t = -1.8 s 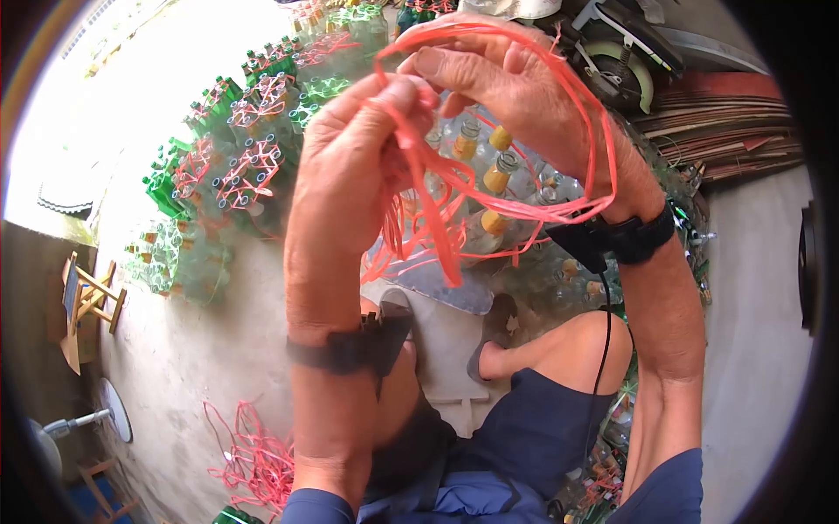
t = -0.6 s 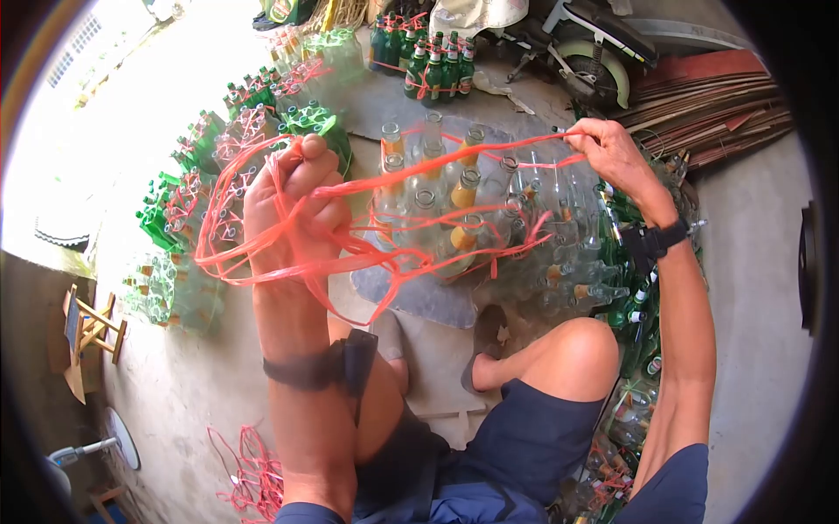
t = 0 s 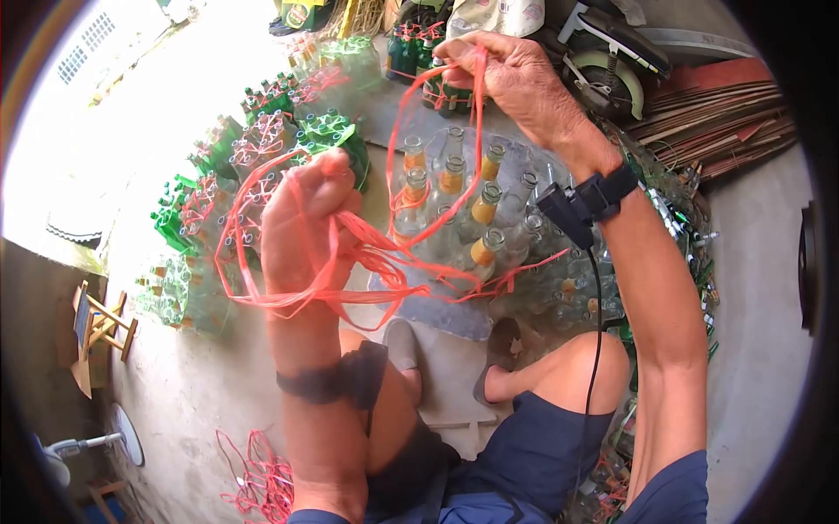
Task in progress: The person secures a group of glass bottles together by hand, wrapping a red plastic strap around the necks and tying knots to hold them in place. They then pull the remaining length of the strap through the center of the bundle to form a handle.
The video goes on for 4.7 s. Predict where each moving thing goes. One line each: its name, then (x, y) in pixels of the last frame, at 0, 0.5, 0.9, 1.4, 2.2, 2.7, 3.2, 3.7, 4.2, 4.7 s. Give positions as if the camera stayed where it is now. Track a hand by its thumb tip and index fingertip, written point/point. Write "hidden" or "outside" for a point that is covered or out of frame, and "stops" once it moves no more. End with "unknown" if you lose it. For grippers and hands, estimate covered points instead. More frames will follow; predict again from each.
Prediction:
red plastic strap: (361, 236) (401, 302) (448, 411) (487, 411) (480, 379) (430, 390) (440, 370) (441, 361) (439, 324) (440, 325)
left hand: (305, 154)/(330, 162) (382, 216)/(403, 250) (469, 460)/(451, 477) (524, 505)/(506, 506) (493, 456)/(479, 474) (424, 378)/(440, 385) (436, 363)/(442, 362) (443, 396)/(436, 388) (491, 305)/(488, 293) (501, 291)/(502, 284)
right hand: (451, 53)/(441, 59) (488, 312)/(460, 297) (578, 325)/(565, 310) (480, 396)/(487, 374) (429, 144)/(416, 158) (453, 362)/(469, 360) (539, 330)/(532, 320) (531, 280)/(523, 258) (516, 287)/(514, 295) (505, 282)/(502, 295)

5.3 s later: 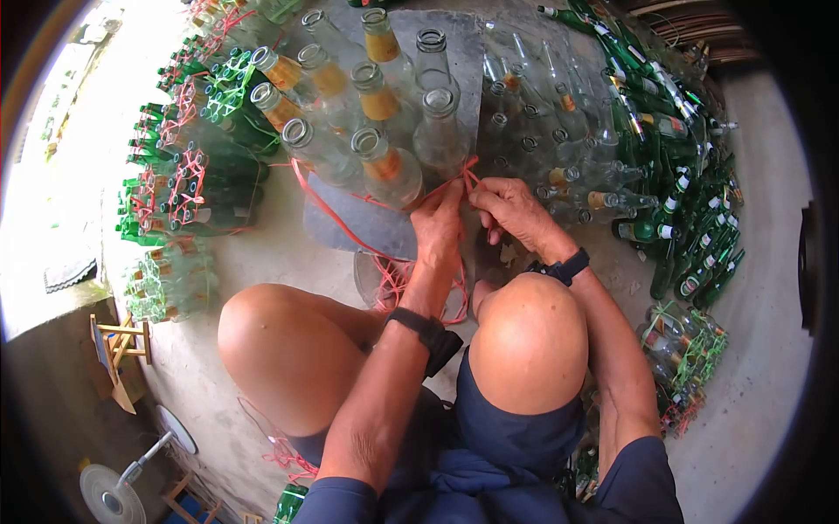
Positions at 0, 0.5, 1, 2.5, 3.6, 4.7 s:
right hand: (474, 193)/(478, 212) (475, 204)/(484, 223) (487, 242)/(498, 257) (471, 165)/(471, 171) (470, 179)/(473, 189) (466, 194)/(469, 202)

